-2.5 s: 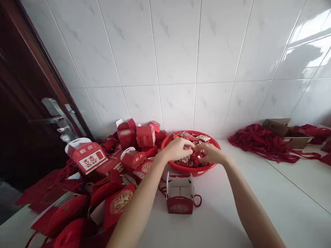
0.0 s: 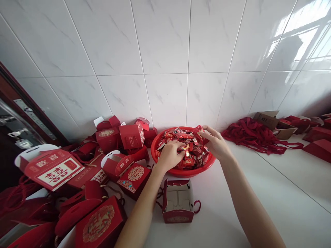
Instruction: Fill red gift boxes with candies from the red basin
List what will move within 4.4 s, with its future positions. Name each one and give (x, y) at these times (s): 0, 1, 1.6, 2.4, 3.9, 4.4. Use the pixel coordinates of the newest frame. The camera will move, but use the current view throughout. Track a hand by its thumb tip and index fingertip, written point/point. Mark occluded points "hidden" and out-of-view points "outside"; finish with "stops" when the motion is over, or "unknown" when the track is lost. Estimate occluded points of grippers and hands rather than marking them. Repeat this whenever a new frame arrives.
handful of red wrapped candies: (200, 134) (198, 139) (196, 136) (202, 134) (191, 150) (184, 184)
red snack packet with gold lettering: hidden hidden hidden (185, 149) (164, 145) (155, 162)
left hand: (182, 151)/(186, 146) (180, 140)/(185, 135) (177, 143)/(183, 138) (186, 154)/(188, 143) (162, 131)/(161, 137) (161, 150)/(163, 155)
right hand: (198, 131)/(199, 132) (194, 135)/(195, 135) (192, 137)/(194, 132) (200, 137)/(200, 130) (191, 150)/(187, 147) (182, 191)/(184, 189)

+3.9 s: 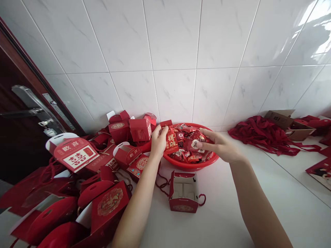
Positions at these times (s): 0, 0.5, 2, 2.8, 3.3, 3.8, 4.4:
handful of red wrapped candies: (195, 143) (188, 174) (190, 172) (182, 178) (181, 189) hidden hidden
red snack packet with gold lettering: (170, 138) (161, 153) (174, 160) (171, 160) (178, 155) (178, 162) (183, 167)
left hand: (169, 126)/(167, 131) (167, 142)/(169, 146) (177, 165)/(178, 166) (179, 166)/(179, 168) (181, 152)/(177, 156) (175, 137)/(180, 144) (174, 175)/(175, 179)
right hand: (195, 143)/(192, 140) (186, 180)/(187, 179) (188, 184)/(194, 173) (184, 180)/(174, 178) (188, 162)/(185, 162) (177, 158)/(185, 155) (187, 158)/(180, 153)

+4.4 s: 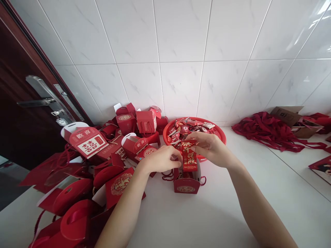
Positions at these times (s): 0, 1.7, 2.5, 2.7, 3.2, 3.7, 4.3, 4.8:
red gift box with gold emblem and cord handles: (187, 178) (185, 182) (188, 184) (189, 185) (187, 184) (188, 184) (188, 183) (185, 181)
red snack packet with gold lettering: (189, 156) (181, 170) (184, 177) (184, 176) hidden hidden hidden hidden
left hand: (179, 164)/(180, 167) (173, 165)/(181, 163) (174, 165)/(181, 164) (173, 166)/(180, 165) (173, 166)/(183, 162) (182, 168)/(181, 174) (178, 166)/(189, 178) (176, 164)/(182, 171)
right hand: (193, 148)/(186, 143) (191, 175)/(195, 182) (191, 178)/(188, 182) (187, 180)/(188, 183) (197, 195)/(196, 183) (198, 167)/(194, 166) (196, 171)/(195, 176) (190, 195)/(183, 175)

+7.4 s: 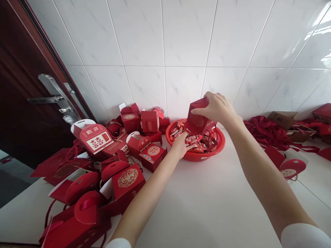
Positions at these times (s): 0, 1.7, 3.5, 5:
red gift box with gold emblem and cord handles: (200, 118) (214, 151) (44, 183) (44, 183)
red gift box with gold and blue pattern: (153, 155) (153, 155) (153, 155) (194, 171)
left hand: (190, 129)/(193, 131) (202, 156)/(197, 136) (95, 148)/(92, 144) (199, 178)/(193, 182)
right hand: (193, 111)/(202, 103) (222, 139)/(203, 136) (200, 164)/(194, 163) unknown

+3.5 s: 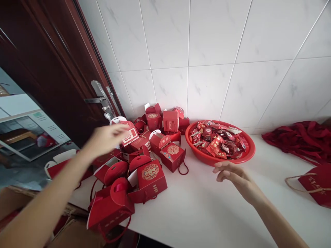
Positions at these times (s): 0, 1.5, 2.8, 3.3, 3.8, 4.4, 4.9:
red gift box with gold and blue pattern: (171, 154) (215, 176) (205, 180) stops
bunch of dark red wrapped candies: hidden hidden (227, 142) (238, 129) (235, 132) (231, 135) (232, 139)
small red wrapped candy: hidden hidden hidden hidden (221, 149) (218, 127) (213, 138)
left hand: (128, 141)/(125, 137) (222, 184)/(214, 187) (207, 148)/(208, 150) (211, 142)/(216, 143) (218, 153)/(220, 154) (225, 129)/(230, 126) (218, 142)/(222, 140)

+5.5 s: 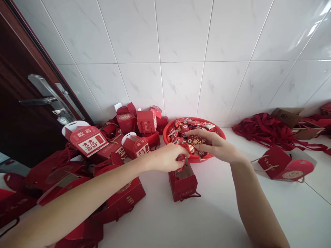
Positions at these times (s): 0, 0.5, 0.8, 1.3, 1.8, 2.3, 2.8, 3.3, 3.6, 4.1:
red gift box with gold and blue pattern: (183, 181) (182, 180) (189, 182) (191, 183) (192, 183) (196, 183) (196, 183) (198, 185) (202, 191) (209, 187)
bunch of dark red wrapped candies: (196, 141) (188, 142) (181, 160) (188, 181) (188, 181) (188, 181) (188, 181) (188, 181) (188, 181) hidden
small red wrapped candy: hidden hidden hidden hidden hidden (202, 144) (202, 141) (203, 156) hidden hidden
left hand: (182, 165)/(189, 166) (174, 173)/(181, 167) (172, 177)/(182, 170) (177, 188)/(197, 165) (182, 185)/(194, 165) (184, 181)/(195, 161) (183, 182)/(192, 161) (184, 186)/(195, 164) (193, 202)/(205, 175) (212, 183)/(209, 179)
right hand: (195, 146)/(185, 135) (187, 150)/(185, 146) (183, 168)/(180, 165) (203, 187)/(188, 171) (203, 196)/(193, 193) (204, 148)/(198, 148) (199, 145)/(198, 144) (198, 168)/(192, 160) (221, 210)/(202, 168) (215, 176)/(214, 173)

